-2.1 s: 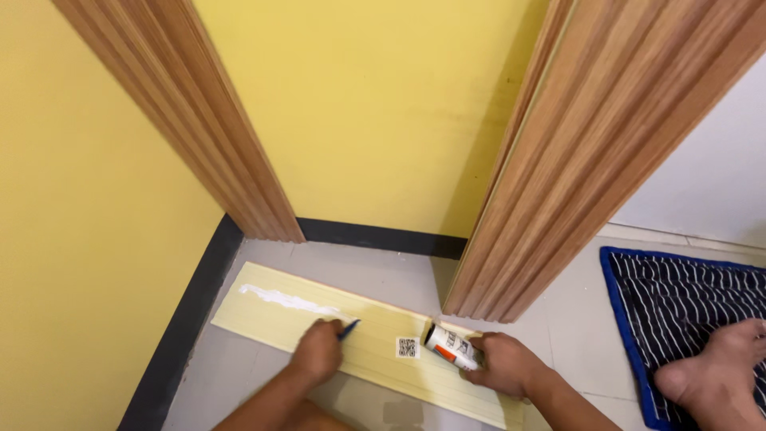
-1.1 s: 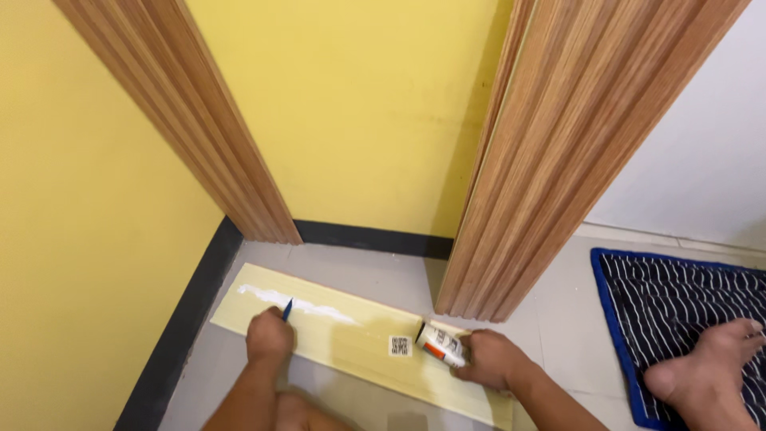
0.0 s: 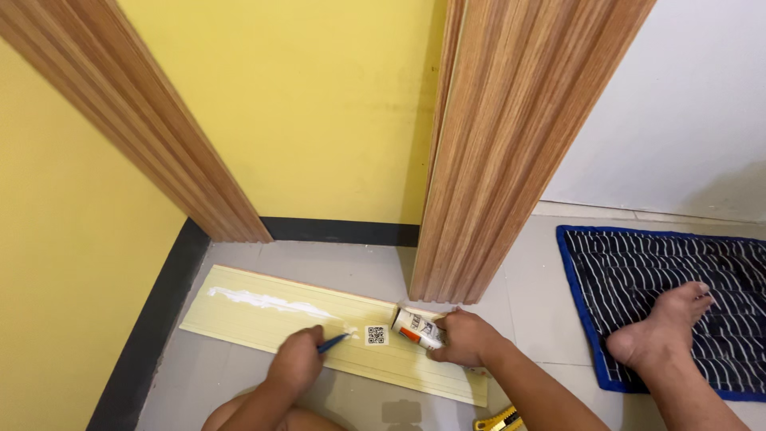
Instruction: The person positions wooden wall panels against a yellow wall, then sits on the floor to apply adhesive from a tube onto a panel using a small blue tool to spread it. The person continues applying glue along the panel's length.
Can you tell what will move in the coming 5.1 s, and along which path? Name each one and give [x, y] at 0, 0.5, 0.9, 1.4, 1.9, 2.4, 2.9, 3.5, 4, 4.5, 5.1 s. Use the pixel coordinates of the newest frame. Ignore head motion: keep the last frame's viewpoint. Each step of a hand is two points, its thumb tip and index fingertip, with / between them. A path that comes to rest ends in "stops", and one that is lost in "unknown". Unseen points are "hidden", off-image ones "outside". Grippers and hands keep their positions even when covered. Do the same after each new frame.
small blue nozzle spreader: [332, 342] [217, 299] [294, 325] [271, 323] [221, 284] [212, 291] [218, 312] [208, 326] [241, 330] [273, 337] [221, 327]
left hand: [321, 353]/[320, 346] [221, 311]/[210, 306] [276, 330]/[276, 321] [259, 330]/[259, 322] [223, 297]/[219, 292] [213, 301]/[209, 298] [212, 325]/[211, 322] [205, 335]/[197, 331] [242, 346]/[239, 342] [263, 346]/[262, 346] [221, 336]/[219, 328]

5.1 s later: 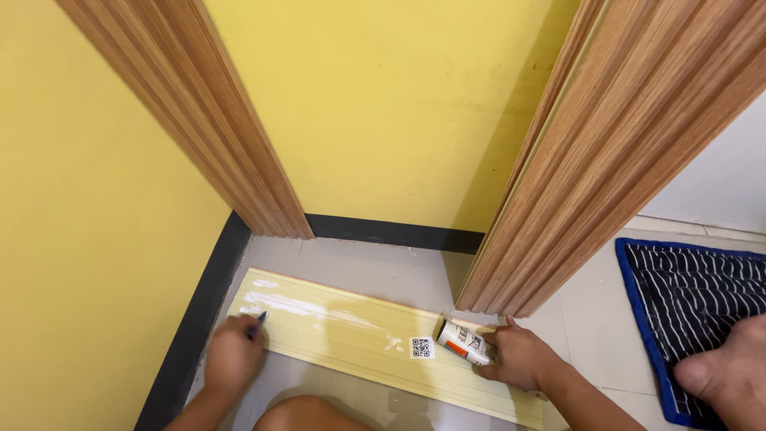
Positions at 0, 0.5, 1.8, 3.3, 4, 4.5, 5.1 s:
white adhesive tube: [470, 346] [471, 345] [473, 313] [566, 298] hidden hidden hidden
small blue nozzle spreader: [257, 323] [299, 336] [445, 310] [506, 348] hidden hidden hidden
left hand: [258, 332]/[255, 324] [294, 370]/[297, 366] [490, 319]/[480, 304] [634, 339]/[554, 295] [566, 339]/[549, 318] [560, 336]/[544, 319] [564, 331]/[552, 323]
right hand: [478, 373]/[486, 344] [478, 371]/[484, 345] [479, 340]/[481, 320] [511, 329]/[511, 312] [500, 349]/[509, 327] [499, 347]/[507, 334] [513, 326]/[523, 325]

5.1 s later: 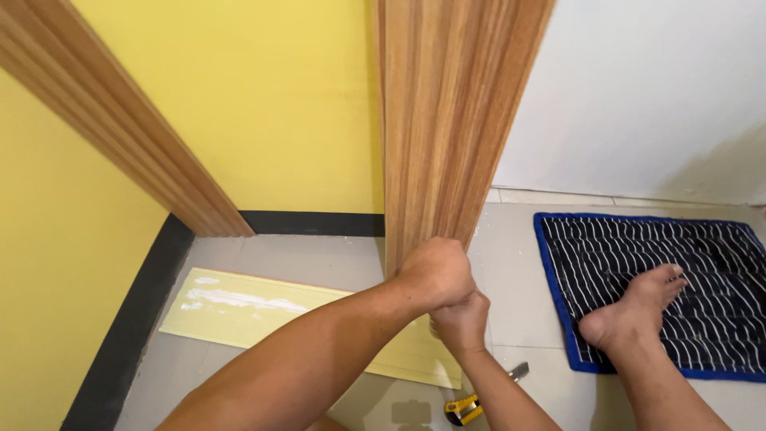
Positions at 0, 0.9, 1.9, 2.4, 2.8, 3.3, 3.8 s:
left hand: [457, 287]/[451, 282] [459, 286]/[461, 264] [463, 288]/[452, 273] [458, 285]/[453, 269] [458, 282]/[451, 267] [459, 289]/[450, 271] [456, 289]/[449, 274]
right hand: [429, 292]/[439, 291] [428, 297]/[435, 292] [426, 306]/[432, 296] [418, 298]/[428, 286] [422, 298]/[442, 293] [417, 305]/[432, 295] [422, 311]/[434, 304]

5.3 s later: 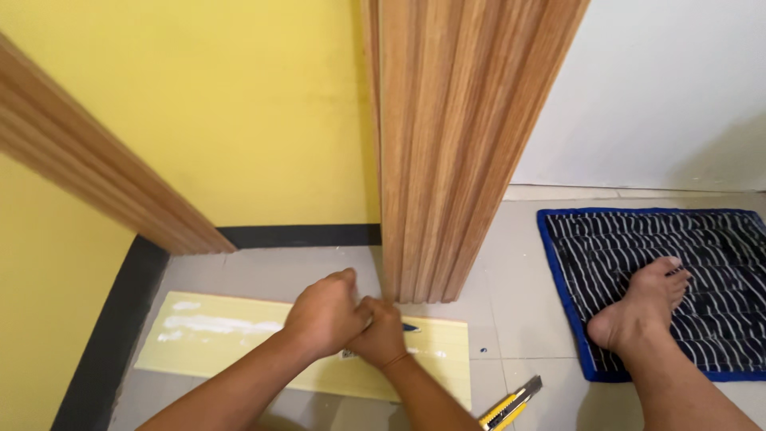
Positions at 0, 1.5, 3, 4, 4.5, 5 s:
white adhesive tube: hidden hidden [244, 342] [213, 335] [189, 330] [154, 341]
left hand: [365, 305]/[346, 297] [371, 350]/[349, 336] [239, 336]/[220, 330] [219, 311]/[201, 314] [190, 311]/[181, 314] [147, 323]/[136, 326]
right hand: [337, 328]/[359, 320] [343, 374]/[362, 358] [249, 366]/[256, 344] [226, 363]/[250, 352] [205, 355]/[219, 347] [172, 362]/[176, 350]

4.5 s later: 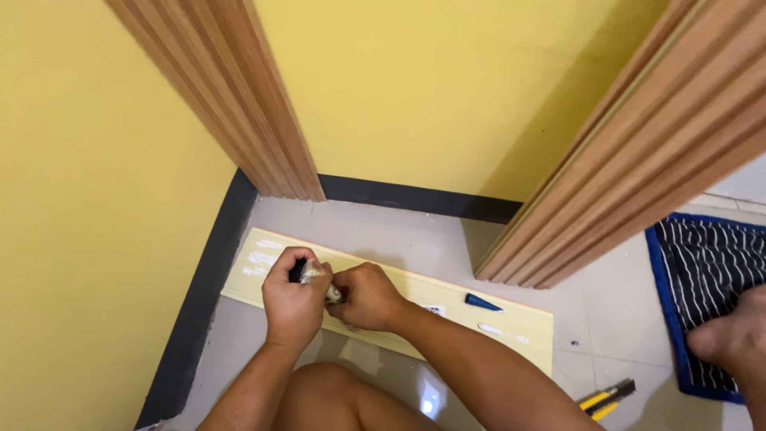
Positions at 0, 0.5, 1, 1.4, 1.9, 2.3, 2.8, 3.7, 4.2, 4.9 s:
white adhesive tube: [321, 281] [285, 286] [271, 272] [225, 283] [292, 226] [261, 224] [269, 245] [258, 244] [236, 248] [220, 240]
left hand: [326, 263]/[318, 265] [284, 268]/[275, 269] [273, 251]/[261, 244] [219, 263]/[217, 264] [315, 215]/[293, 207] [289, 230]/[272, 221] [291, 243]/[291, 250] [282, 246]/[281, 241] [259, 247]/[250, 238] [239, 239]/[231, 230]
right hand: [331, 307]/[342, 302] [297, 308]/[298, 297] [287, 294]/[295, 287] [380, 299]/[377, 283] [344, 260]/[352, 214] [242, 236]/[256, 220] [259, 254]/[279, 239] [245, 253]/[239, 226] [223, 256]/[222, 230] [215, 241]/[206, 208]

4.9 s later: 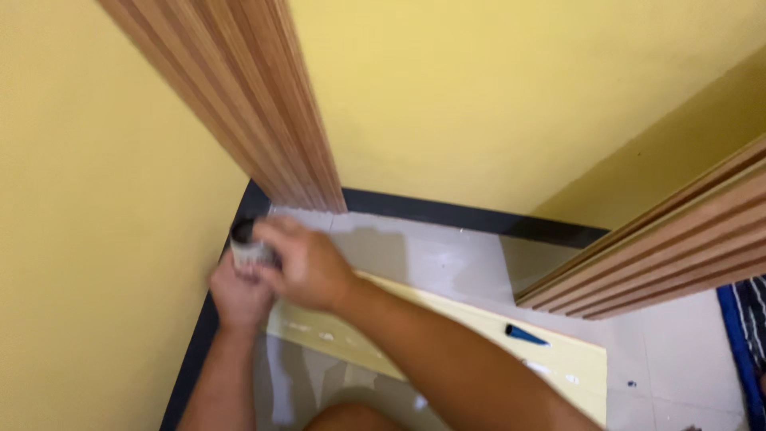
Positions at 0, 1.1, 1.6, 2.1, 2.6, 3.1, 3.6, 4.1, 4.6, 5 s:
white adhesive tube: [254, 260] [473, 309] [540, 337] [604, 361] [661, 380] [685, 402] [713, 409] [664, 369] [519, 241] [521, 273]
left hand: [272, 254]/[263, 243] [481, 329]/[481, 311] [544, 355]/[544, 338] [608, 386]/[606, 363] [663, 405]/[661, 383] [681, 426]/[680, 402] outside/[707, 412] [665, 383]/[650, 361] [523, 255]/[514, 244] [487, 242]/[498, 257]
right hand: [250, 268]/[243, 230] [479, 309]/[493, 282] [558, 341]/[571, 317] [622, 372]/[637, 343] [681, 394]/[698, 366] [712, 419]/[731, 397] [746, 428]/outside [707, 393]/[716, 364] [540, 256]/[551, 229] [529, 265]/[545, 249]

